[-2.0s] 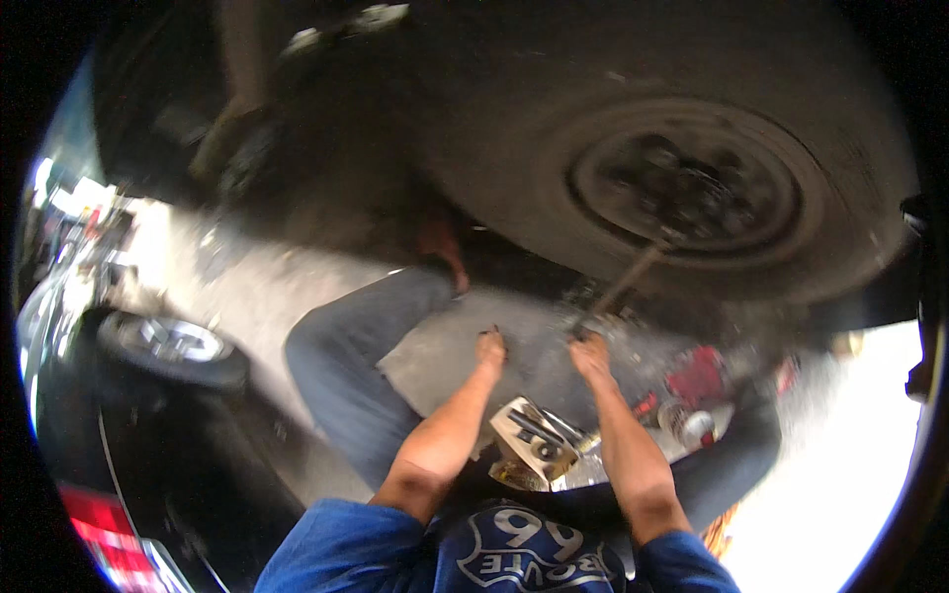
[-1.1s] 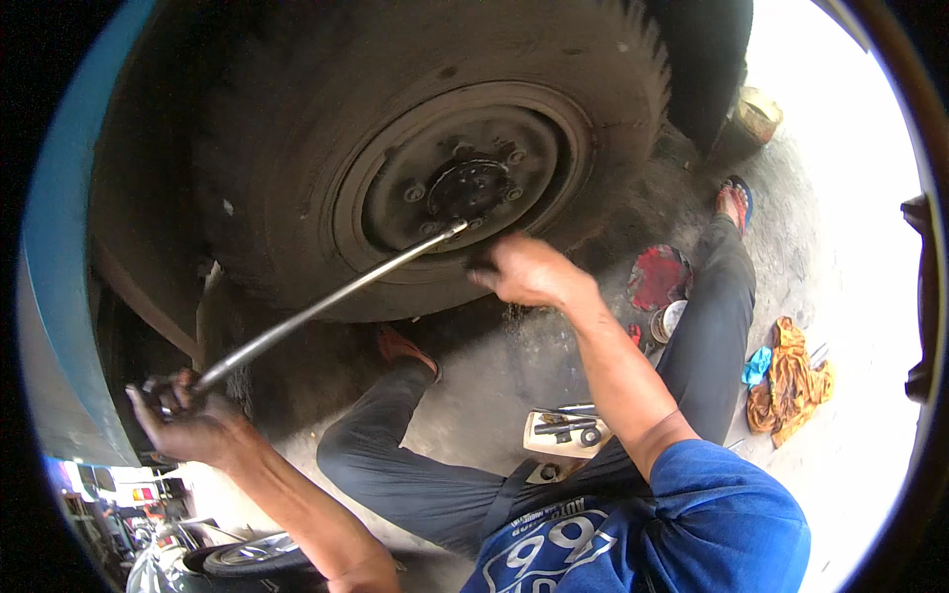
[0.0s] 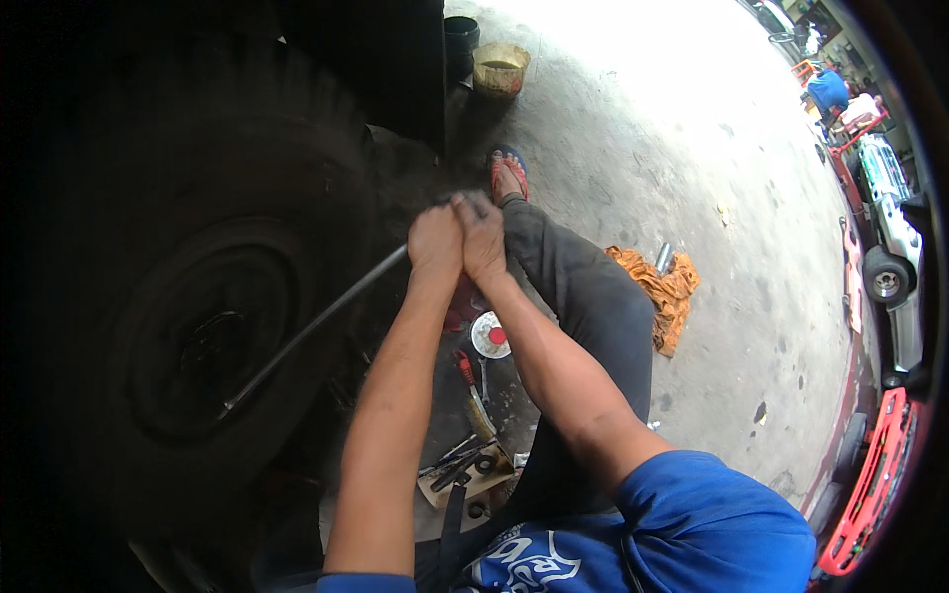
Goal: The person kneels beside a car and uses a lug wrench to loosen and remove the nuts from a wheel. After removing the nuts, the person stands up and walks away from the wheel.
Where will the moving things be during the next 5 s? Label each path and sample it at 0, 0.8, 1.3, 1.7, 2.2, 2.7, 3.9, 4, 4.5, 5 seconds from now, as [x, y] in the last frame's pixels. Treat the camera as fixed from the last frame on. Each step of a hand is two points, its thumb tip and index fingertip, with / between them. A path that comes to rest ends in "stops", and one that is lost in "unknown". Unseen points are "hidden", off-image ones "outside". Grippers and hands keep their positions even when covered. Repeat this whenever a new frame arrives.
long steel lug wrench: [329, 311] [347, 371] [323, 400] [312, 396] [312, 391] [328, 367] [114, 509] [161, 525] [111, 394] [136, 359]
left hand: [450, 220]/[447, 227] [431, 358]/[424, 348] [401, 409]/[405, 400] [363, 407]/[378, 389] [352, 405]/[344, 388] [350, 385]/[354, 372] unknown
right hand: [456, 207]/[453, 206] [397, 384]/[390, 359] [249, 415]/[247, 390] [221, 400]/[221, 376] [208, 393]/[208, 375] [254, 358]/[245, 334] [226, 313]/[229, 286] [82, 371]/[41, 316] unknown

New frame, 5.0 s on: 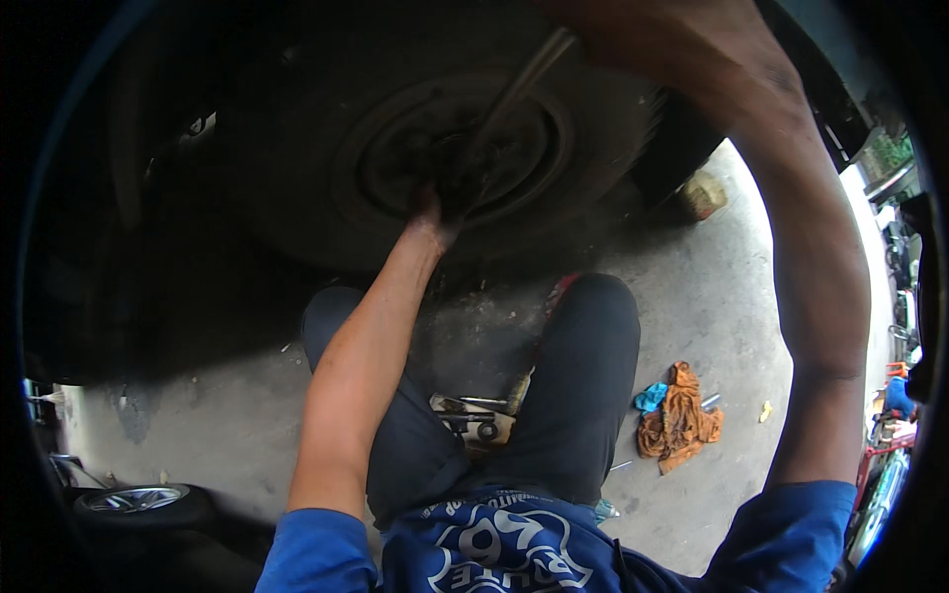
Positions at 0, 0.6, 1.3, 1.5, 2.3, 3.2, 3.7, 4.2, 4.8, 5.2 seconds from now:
long steel lug wrench: [516, 92] [494, 246] [589, 153] [575, 117] [573, 111] [571, 213] [543, 89] [570, 110] [504, 249] [580, 198]
left hand: [438, 157]/[459, 151] [456, 172]/[437, 168] [447, 167]/[457, 160] [446, 160]/[455, 151] [444, 168]/[451, 156] [454, 173]/[458, 172] [440, 157]/[449, 144] [443, 165]/[450, 155] [457, 170]/[438, 160] [450, 176]/[457, 170]
right hand: outside/[630, 2] [541, 279]/[548, 279] [715, 127]/[706, 112] [699, 51]/[683, 37] [686, 41]/[680, 26] [670, 233]/[672, 223] [658, 9]/outside [693, 63]/[687, 42] [526, 292]/[536, 290] [685, 211]/[690, 202]

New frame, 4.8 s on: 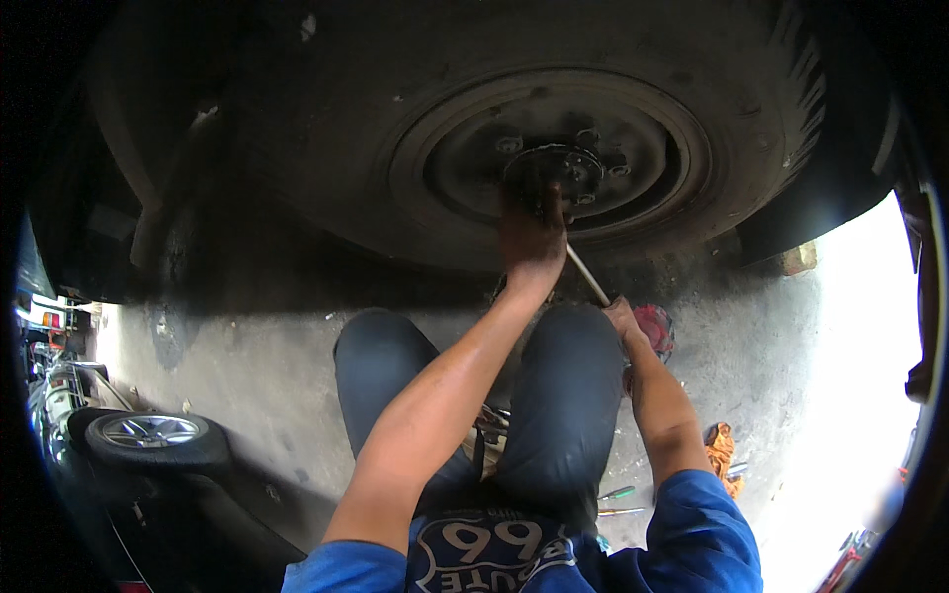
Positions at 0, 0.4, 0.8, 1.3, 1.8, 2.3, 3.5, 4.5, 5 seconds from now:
long steel lug wrench: [584, 273] [685, 252] [703, 158] [719, 161] [616, 244] [652, 273] [655, 234] [708, 205] [548, 151]
left hand: [551, 186]/[530, 166] [542, 187]/[550, 179] [537, 171]/[549, 157] [536, 173]/[546, 159] [544, 188]/[536, 174] [541, 187]/[541, 181] [533, 183]/[542, 179] [541, 171]/[553, 159] [543, 163]/[539, 149]
right hand: [595, 313]/[605, 312] [787, 296]/[794, 287] [882, 110]/[858, 69] [871, 140]/[861, 108] [676, 272]/[687, 266] [725, 325]/[734, 318] [749, 259]/[760, 245] [865, 237]/[864, 220] [852, 123]/[837, 101]

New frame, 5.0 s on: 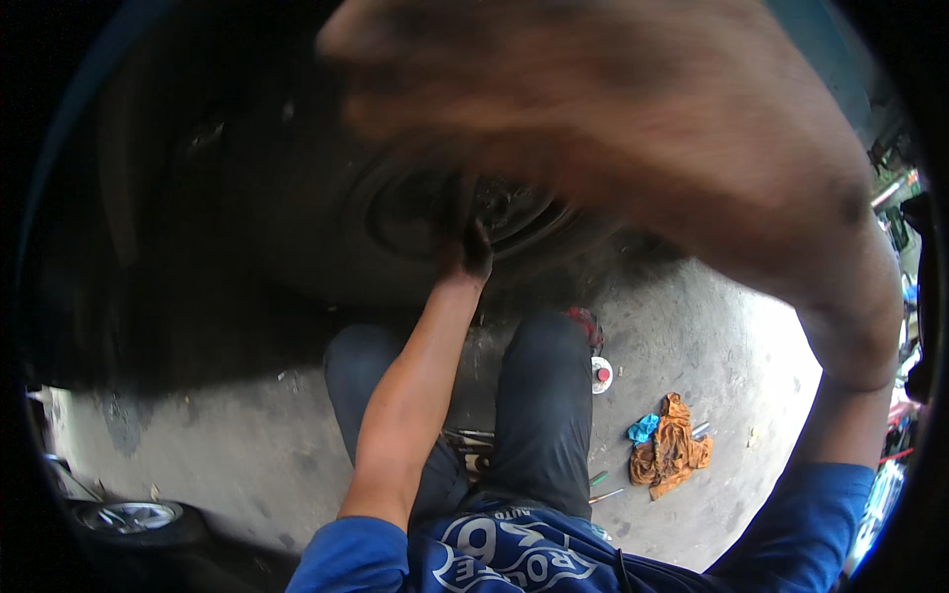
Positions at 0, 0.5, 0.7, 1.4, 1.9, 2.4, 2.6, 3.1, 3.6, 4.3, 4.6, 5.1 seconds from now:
long steel lug wrench: [466, 185] [591, 178] [562, 244] [590, 233] [523, 154] [499, 166] [505, 167] [482, 287] [571, 270] [504, 165] [586, 174] [518, 263]
left hand: [459, 198]/[454, 187] [448, 203]/[453, 194] [447, 219]/[446, 215] [448, 206]/[457, 200] [438, 207]/[448, 198] [436, 199]/[450, 188] [435, 195]/[451, 185] [454, 226]/[429, 211] [464, 229]/[461, 222] [452, 197]/[463, 187] [457, 207]/[466, 199] [464, 217]/[449, 210]
right hand: [678, 109]/[660, 100] [711, 160]/[713, 150] [642, 246]/[660, 237] [702, 243]/[705, 230] [631, 81]/[631, 71] [634, 83]/[657, 95] [643, 95]/[656, 102] [521, 313]/[528, 310] [652, 298]/[657, 287] [656, 101]/[558, 65] [717, 118]/[713, 123] [568, 286]/[574, 276]

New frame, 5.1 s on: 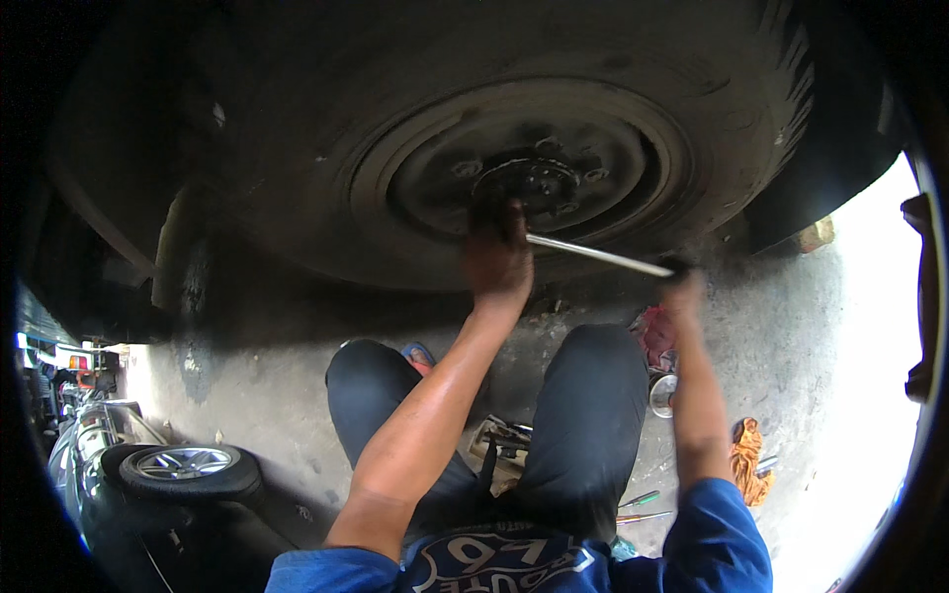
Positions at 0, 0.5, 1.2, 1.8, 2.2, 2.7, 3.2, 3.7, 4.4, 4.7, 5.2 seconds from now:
long steel lug wrench: [596, 254] [619, 296] [602, 109] [656, 140] [638, 235] [552, 278] [636, 278] [637, 137] [647, 224] [560, 282] [668, 253]
left hand: [516, 204]/[502, 192] [526, 230]/[513, 220] [504, 191]/[515, 182] [496, 183]/[508, 176] [495, 199]/[493, 194] [521, 206]/[498, 191] [507, 208]/[500, 200] [507, 193]/[514, 174] [500, 197]/[512, 190] [513, 208]/[509, 197] [497, 197]/[516, 186]
right hand: [658, 279]/[666, 268] [692, 340]/[696, 331] unknown

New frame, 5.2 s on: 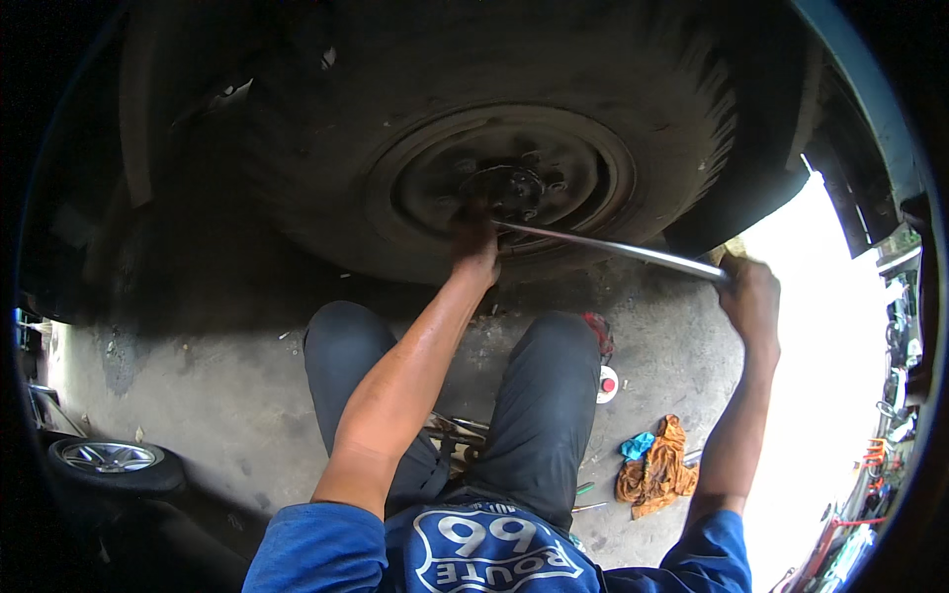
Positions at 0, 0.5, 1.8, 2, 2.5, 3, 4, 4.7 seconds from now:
long steel lug wrench: [611, 248] [587, 145] [564, 284] [626, 232] [605, 146] [632, 183] [611, 251] [611, 179]
left hand: [478, 195]/[489, 190] [480, 183]/[487, 171] [487, 216]/[480, 214] [478, 193]/[496, 188] [488, 181]/[502, 171] [484, 187]/[490, 175] [481, 190]/[487, 190] [483, 184]/[493, 173]
right hand: [724, 283]/[727, 269] [713, 70]/[679, 42] [621, 330]/[625, 320] [749, 260]/[750, 234] [731, 74]/[677, 31] [757, 179]/[758, 157] [726, 286]/[724, 269] [737, 144]/[712, 88]

